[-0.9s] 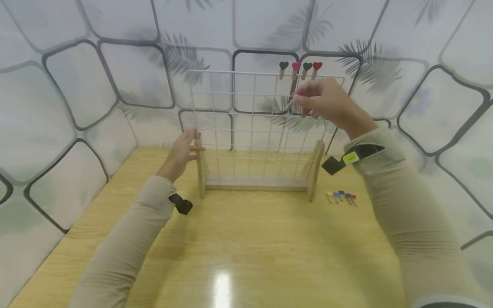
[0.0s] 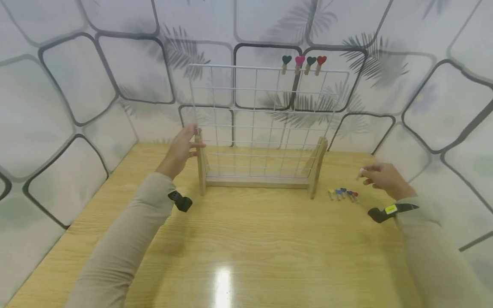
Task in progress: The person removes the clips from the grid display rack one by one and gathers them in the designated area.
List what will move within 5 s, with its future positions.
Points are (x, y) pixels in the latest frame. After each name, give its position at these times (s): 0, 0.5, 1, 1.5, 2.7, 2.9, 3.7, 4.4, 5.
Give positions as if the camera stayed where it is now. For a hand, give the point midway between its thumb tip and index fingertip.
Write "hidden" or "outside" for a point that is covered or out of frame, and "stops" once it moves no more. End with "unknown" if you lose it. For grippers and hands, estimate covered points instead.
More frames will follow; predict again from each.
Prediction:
white heart wooden clip: (360, 175) (366, 194) stops
green heart wooden clip: (286, 63) (286, 63) (286, 63) (286, 63) (285, 63) (285, 64) (289, 56) (340, 123) (363, 171)
right hand: (359, 170) (364, 189) (364, 187) (346, 151) (283, 55) (284, 60) (290, 56) (339, 121) (361, 168)

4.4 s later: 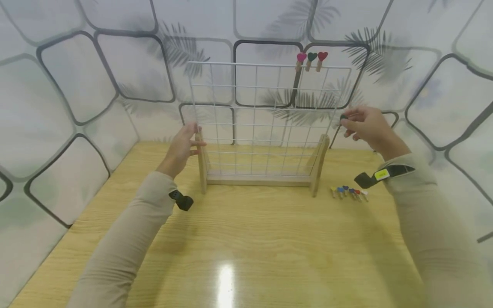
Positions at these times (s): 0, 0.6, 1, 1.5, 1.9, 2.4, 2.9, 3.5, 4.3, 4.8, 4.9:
green heart wooden clip: (341, 121) (364, 169) (372, 190) (373, 196) stops
pink heart wooden clip: (300, 61) (300, 61) (300, 61) (300, 61) (300, 61) (300, 61) (300, 61) (296, 61) (323, 87) (346, 145) (349, 154)
right hand: (341, 119) (363, 166) (371, 186) (373, 191) (366, 167) (337, 116) (311, 47) (294, 61) (321, 85) (343, 144) (346, 152)

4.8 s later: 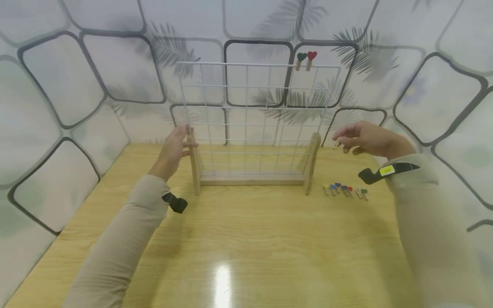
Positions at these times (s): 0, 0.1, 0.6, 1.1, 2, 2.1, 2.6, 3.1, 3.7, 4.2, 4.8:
pink heart wooden clip: (337, 143) (340, 152) (338, 189) (334, 200) stops
green heart wooden clip: (300, 60) (300, 60) (300, 60) (300, 60) (300, 60) (300, 60) (300, 60) (299, 63) (315, 98) (336, 163) (341, 200)
right hand: (334, 142) (338, 150) (336, 193) (330, 201) (314, 98) (314, 83) (304, 52) (297, 58) (312, 97) (335, 160) (339, 197)

